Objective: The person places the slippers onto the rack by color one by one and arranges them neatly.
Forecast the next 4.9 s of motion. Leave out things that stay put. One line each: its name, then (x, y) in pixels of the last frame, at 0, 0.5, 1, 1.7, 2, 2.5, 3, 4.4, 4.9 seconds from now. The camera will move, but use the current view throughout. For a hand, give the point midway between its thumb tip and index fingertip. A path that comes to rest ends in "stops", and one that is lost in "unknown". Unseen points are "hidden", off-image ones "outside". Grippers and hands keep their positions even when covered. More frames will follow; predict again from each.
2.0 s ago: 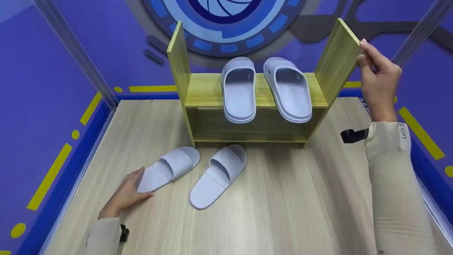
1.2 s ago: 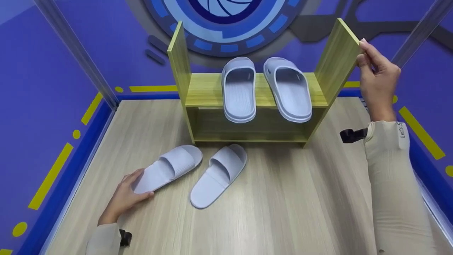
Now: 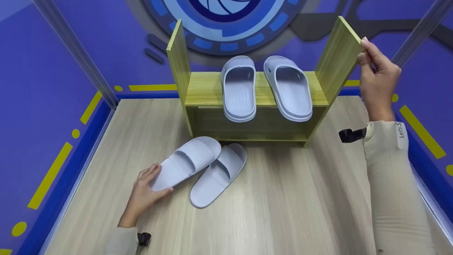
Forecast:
light gray slide slipper: (185, 163) (198, 155) (206, 150) (209, 146) (211, 146) (213, 145) (214, 140) (222, 132) (224, 128)
left hand: (169, 180) (182, 173) (193, 167) (200, 164) (200, 166) (200, 167) (207, 162) (218, 153) (222, 149)

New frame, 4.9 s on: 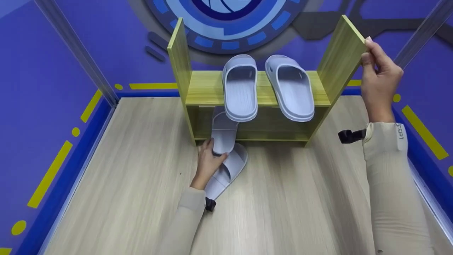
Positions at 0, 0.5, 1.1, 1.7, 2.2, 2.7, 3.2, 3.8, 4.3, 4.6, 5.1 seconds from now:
light gray slide slipper: (221, 175) (221, 175) (221, 175) (221, 175) (221, 175) (221, 175) (221, 175) (221, 175) (223, 175) (227, 177) (236, 178)
left hand: (223, 149) (226, 146) (223, 146) (212, 162) (205, 181) (205, 191) (207, 192) (207, 193) (210, 194) (214, 194) (221, 194)

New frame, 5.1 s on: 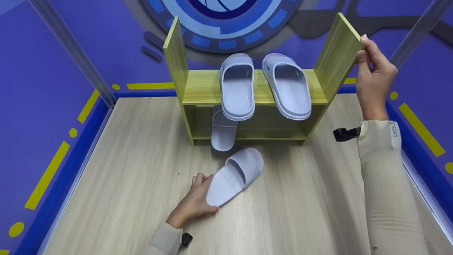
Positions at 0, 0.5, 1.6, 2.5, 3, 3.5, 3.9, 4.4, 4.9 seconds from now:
light gray slide slipper: (234, 177) (239, 174) (242, 173) (244, 169) (249, 162) (254, 156) (258, 151) (259, 146) (259, 139)
left hand: (219, 193) (222, 190) (225, 188) (228, 185) (234, 179) (241, 175) (247, 170) (250, 166) (254, 159)

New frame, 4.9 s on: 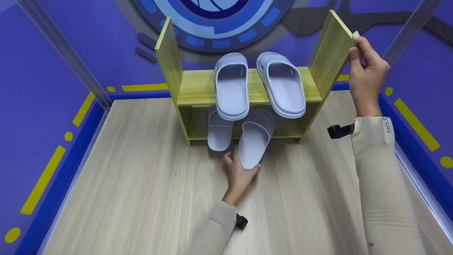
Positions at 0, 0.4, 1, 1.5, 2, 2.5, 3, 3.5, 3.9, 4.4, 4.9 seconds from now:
light gray slide slipper: (256, 138) (256, 138) (256, 135) (255, 131) (255, 130) (256, 127) (257, 127) stops
left hand: (250, 158) (251, 160) (253, 159) (254, 154) (254, 154) (256, 150) (256, 149) (258, 147) stops

